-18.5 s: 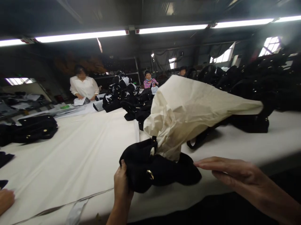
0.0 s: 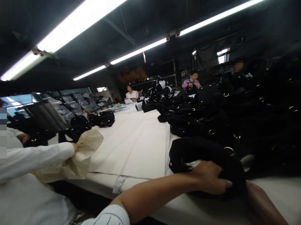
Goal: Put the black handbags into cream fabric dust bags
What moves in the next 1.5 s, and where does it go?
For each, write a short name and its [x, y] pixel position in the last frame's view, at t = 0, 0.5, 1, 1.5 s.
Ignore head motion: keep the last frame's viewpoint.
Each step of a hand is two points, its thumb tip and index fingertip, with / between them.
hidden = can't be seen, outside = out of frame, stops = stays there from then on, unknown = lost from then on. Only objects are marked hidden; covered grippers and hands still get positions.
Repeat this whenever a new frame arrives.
cream sheet: [192, 165] [200, 154] [200, 154] hidden
black handbag with gold rings: [207, 161] [204, 154] stops
left hand: [235, 188]/[232, 179] [216, 176]/[221, 166] [135, 173]/[139, 168] [122, 161]/[124, 159]

